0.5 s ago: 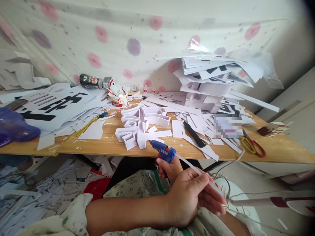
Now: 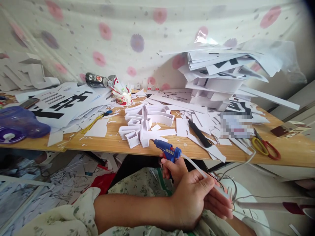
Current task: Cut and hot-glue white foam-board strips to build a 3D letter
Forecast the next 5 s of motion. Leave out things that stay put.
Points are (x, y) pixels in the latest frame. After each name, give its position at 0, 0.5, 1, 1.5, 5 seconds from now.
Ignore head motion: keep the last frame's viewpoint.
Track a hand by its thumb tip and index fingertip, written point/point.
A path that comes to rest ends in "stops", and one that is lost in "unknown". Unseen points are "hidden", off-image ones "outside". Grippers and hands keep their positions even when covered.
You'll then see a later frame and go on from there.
blue hot glue gun: hidden (172, 148) (180, 133) (196, 117) hidden
translucent glue stick: (204, 175) (207, 166) (216, 148) (222, 130) hidden
left hand: (211, 175)/(216, 185) (227, 204)/(227, 190) (150, 182)/(151, 190) (140, 109)/(139, 113) (130, 139)/(133, 129)

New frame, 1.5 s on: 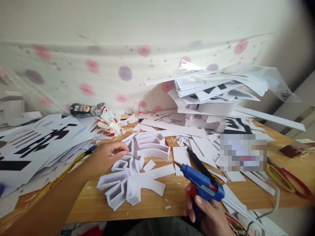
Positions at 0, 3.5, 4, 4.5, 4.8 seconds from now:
blue hot glue gun: (202, 184) hidden hidden hidden outside
translucent glue stick: (251, 220) hidden hidden hidden outside
long white foam-board strip: (173, 128) hidden (160, 201) outside (194, 224)
white 3D foam-board letter: (135, 165) (132, 171) (136, 164) stops
left hand: (128, 151)/(127, 155) (114, 199)/(120, 180) (93, 176)/(93, 168) (115, 178)/(118, 172) (114, 190)/(109, 173)

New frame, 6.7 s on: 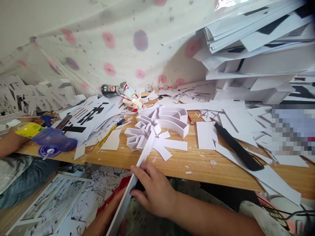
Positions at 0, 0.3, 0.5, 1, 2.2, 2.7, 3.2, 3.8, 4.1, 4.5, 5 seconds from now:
long white foam-board strip: (131, 184) (137, 178) (137, 180) (133, 191) (128, 202) (131, 192) (121, 203) (120, 206) (119, 206) (119, 206) (116, 210)
black utility knife: (239, 148) (239, 148) (239, 148) (239, 148) (239, 148) (234, 143) (250, 144) (163, 146) (161, 145) (159, 145) (157, 146)
right hand: (132, 196)/(129, 169) (135, 197)/(133, 167) (136, 198)/(132, 167) (139, 191)/(134, 165) (153, 193)/(145, 170) (249, 144)/(221, 140) (218, 147)/(222, 137) (153, 153)/(156, 151) (151, 154)/(154, 149) (150, 154)/(154, 151) (147, 155)/(152, 151)

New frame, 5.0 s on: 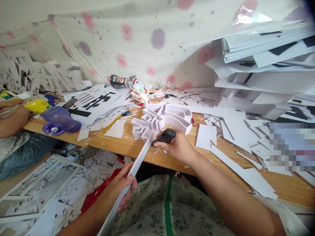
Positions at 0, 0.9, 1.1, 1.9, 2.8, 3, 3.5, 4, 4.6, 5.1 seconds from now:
blue hot glue gun: outside outside outside outside outside outside outside outside (262, 202) (227, 194)
long white foam-board strip: (128, 182) (145, 186) (151, 189) (141, 186) (120, 117) stops
black utility knife: (165, 137) (219, 138) (222, 139) stops
small white foam-board rectangle: hidden hidden hidden (234, 156) (206, 164) (212, 164) (190, 168) (185, 162) (187, 163) (182, 165)
left hand: (136, 173)/(137, 164) (142, 182)/(160, 180) (148, 188)/(166, 186) (125, 193)/(148, 191) (182, 136)/(178, 133) (227, 174)/(209, 173) (188, 161)/(183, 172) (182, 160)/(176, 166) (180, 161)/(180, 166) (176, 163)/(180, 164)
right hand: (154, 144)/(157, 141) (226, 143)/(211, 134) (208, 141)/(200, 138) (240, 139)/(226, 152) (206, 155)/(208, 151) (216, 165)/(217, 151) outside outside (253, 220)/(231, 200) (212, 203)/(212, 205)

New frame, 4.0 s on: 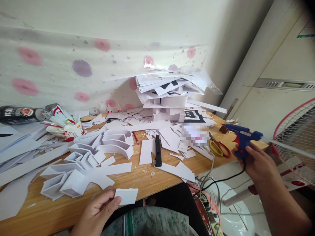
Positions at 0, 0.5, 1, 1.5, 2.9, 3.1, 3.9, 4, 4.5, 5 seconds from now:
blue hot glue gun: (242, 136) (171, 200) (151, 211) (146, 215) (154, 204) (154, 207) (154, 208) (155, 207) (156, 206) (156, 211)
translucent glue stick: (285, 147) (224, 210) (205, 213) (201, 216) (205, 205) (203, 209) (206, 212) (206, 212) (209, 212) (210, 216)
small white foam-board rectangle: (126, 196) (120, 200) (114, 206) (114, 206) (104, 208) (102, 208) (103, 213) stops
left hand: (119, 196)/(117, 208) (113, 202)/(112, 209) (106, 209)/(111, 206) (104, 209)/(111, 206) (93, 212)/(94, 213) (92, 209)/(92, 216) (95, 213)/(99, 211) (95, 213)/(99, 211) (95, 214)/(99, 212) (94, 211)/(98, 208)
right hand: (242, 145)/(244, 145) (168, 222)/(161, 212) (142, 232)/(149, 231) (136, 234)/(147, 233) (146, 219)/(154, 221) (144, 223)/(149, 224) (143, 223)/(154, 223) (143, 224)/(155, 225) (146, 220)/(148, 208) (147, 224)/(151, 209)

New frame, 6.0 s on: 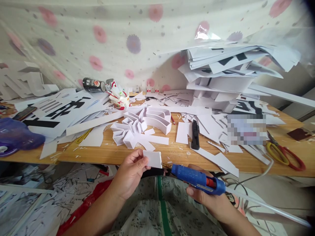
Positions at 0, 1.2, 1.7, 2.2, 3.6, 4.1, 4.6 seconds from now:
blue hot glue gun: (197, 180) (186, 184) (183, 187) (186, 185) hidden hidden (183, 155)
translucent glue stick: (267, 207) (250, 224) (246, 226) (249, 228) hidden hidden (234, 205)
small white foam-board rectangle: (153, 159) (153, 152) (152, 155) (152, 155) (279, 197) (258, 185) (215, 198)
left hand: (150, 157)/(148, 157) (150, 156)/(144, 159) (149, 158)/(141, 167) (149, 159)/(141, 168) (270, 199)/(239, 205) (254, 190)/(228, 195) (197, 194)/(190, 191)
right hand: (187, 190)/(189, 182) (175, 189)/(179, 192) (174, 189)/(183, 197) (175, 185)/(185, 196) unknown

